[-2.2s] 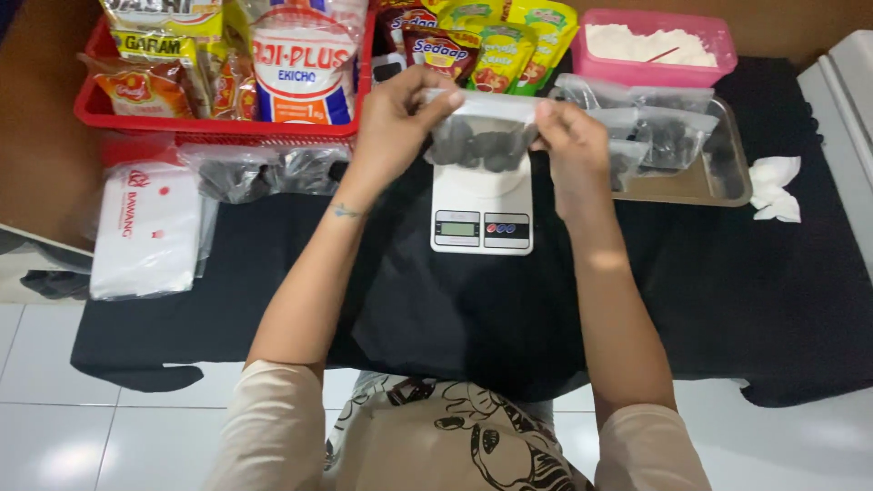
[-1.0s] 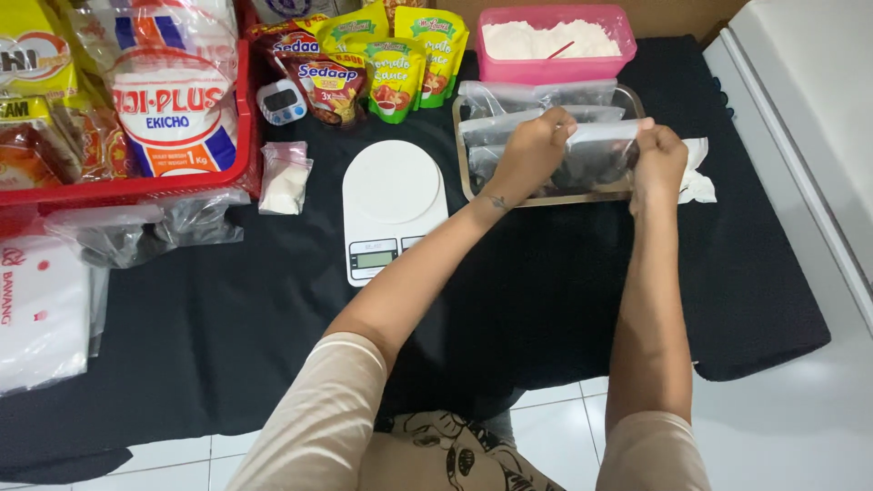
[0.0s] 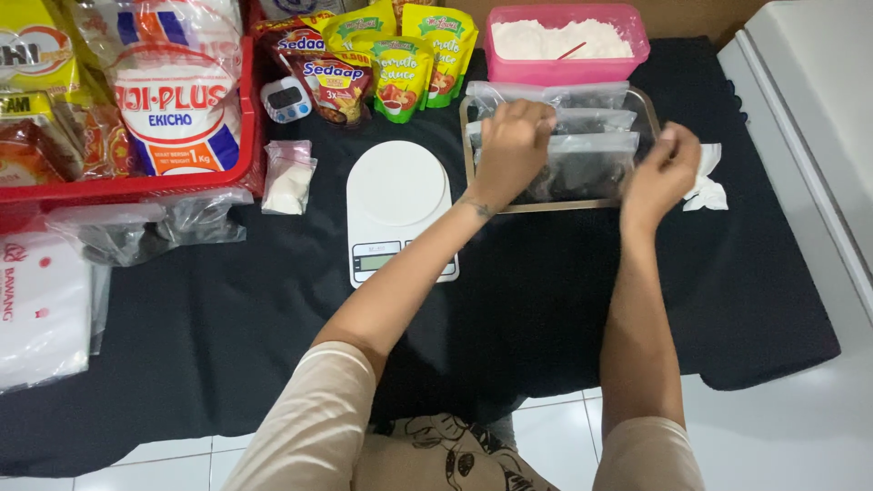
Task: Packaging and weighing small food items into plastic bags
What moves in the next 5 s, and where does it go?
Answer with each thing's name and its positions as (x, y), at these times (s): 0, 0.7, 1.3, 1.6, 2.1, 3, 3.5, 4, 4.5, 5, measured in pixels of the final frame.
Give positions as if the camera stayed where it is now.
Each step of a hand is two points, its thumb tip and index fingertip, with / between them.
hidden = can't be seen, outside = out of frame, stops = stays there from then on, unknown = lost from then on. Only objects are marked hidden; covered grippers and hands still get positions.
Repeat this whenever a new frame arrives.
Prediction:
clear plastic bag of dark food pieces: (109, 233) (109, 233) (109, 233) (109, 233) (94, 243) (104, 254) (189, 224) (333, 219) (394, 179) (388, 187)
left hand: (553, 121)/(552, 122) (199, 128)/(198, 108) (37, 204)/(52, 189) (75, 226)/(76, 205) (42, 235)/(36, 213) (53, 229)/(51, 233) (155, 218)/(145, 212) (303, 194)/(303, 187) (352, 164)/(357, 161) (365, 186)/(364, 161)
right hand: (670, 134)/(669, 130) (743, 138)/(723, 129) (518, 149)/(509, 146) (274, 179)/(271, 179) (132, 238)/(132, 204) (137, 231)/(139, 231) (225, 188)/(219, 185) (367, 204)/(366, 186) (436, 155)/(431, 156) (410, 190)/(414, 160)

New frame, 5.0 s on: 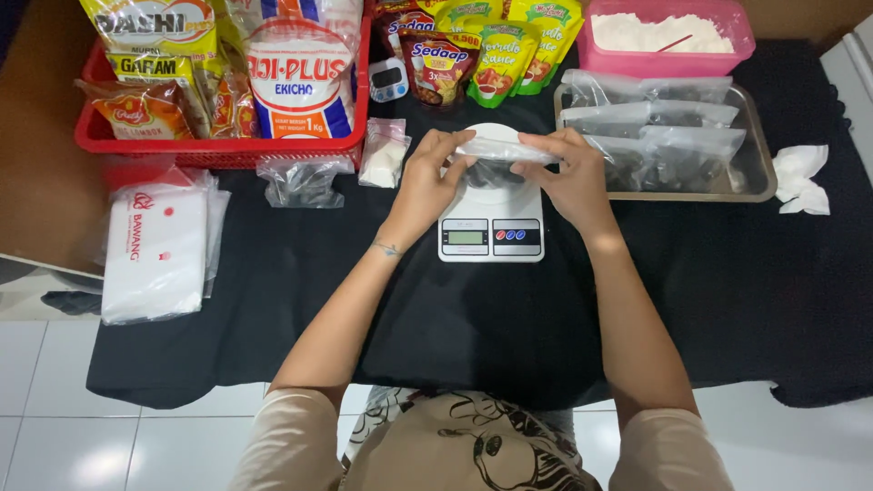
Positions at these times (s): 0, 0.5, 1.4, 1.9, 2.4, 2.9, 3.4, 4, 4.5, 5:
clear plastic bag of dark food pieces: (491, 162) (493, 168) (511, 168) (724, 109) (792, 101) (754, 106) stops
left hand: (469, 159)/(472, 135) (475, 155)/(471, 158) (459, 130)/(465, 124) (364, 136)/(370, 127) (272, 165)/(268, 157) (269, 166)/(269, 159) (259, 166)/(260, 158) (256, 166)/(257, 157) (250, 172)/(250, 157) (255, 171)/(244, 162)
right hand: (512, 166)/(522, 137) (517, 149)/(522, 161) (555, 140)/(557, 161) (787, 98)/(774, 132) (867, 97)/(853, 121) (807, 99)/(792, 116) (788, 114)/(783, 113) (851, 91)/(844, 95) (572, 82)/(561, 85) (344, 187)/(341, 157)

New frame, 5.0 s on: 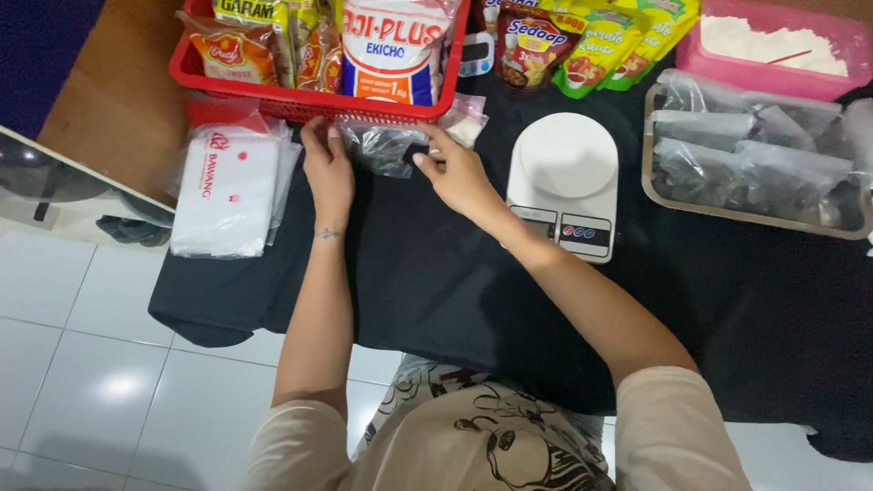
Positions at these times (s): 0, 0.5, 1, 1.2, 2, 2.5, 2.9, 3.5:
clear plastic bag of dark food pieces: (379, 147) (371, 149) (369, 156) (392, 154) (492, 182) (636, 189) outside (866, 194)
left hand: (331, 127)/(321, 116) (339, 122)/(341, 124) (339, 124)/(345, 132) (359, 124)/(361, 134) (483, 139)/(475, 138) (514, 146)/(506, 136) (462, 146)/(464, 147) (453, 151)/(456, 150)
right hand: (418, 156)/(419, 125) (387, 148)/(402, 140) (404, 149)/(401, 139) (428, 143)/(415, 126) (515, 181)/(527, 163) (668, 175)/(671, 183) outside outside

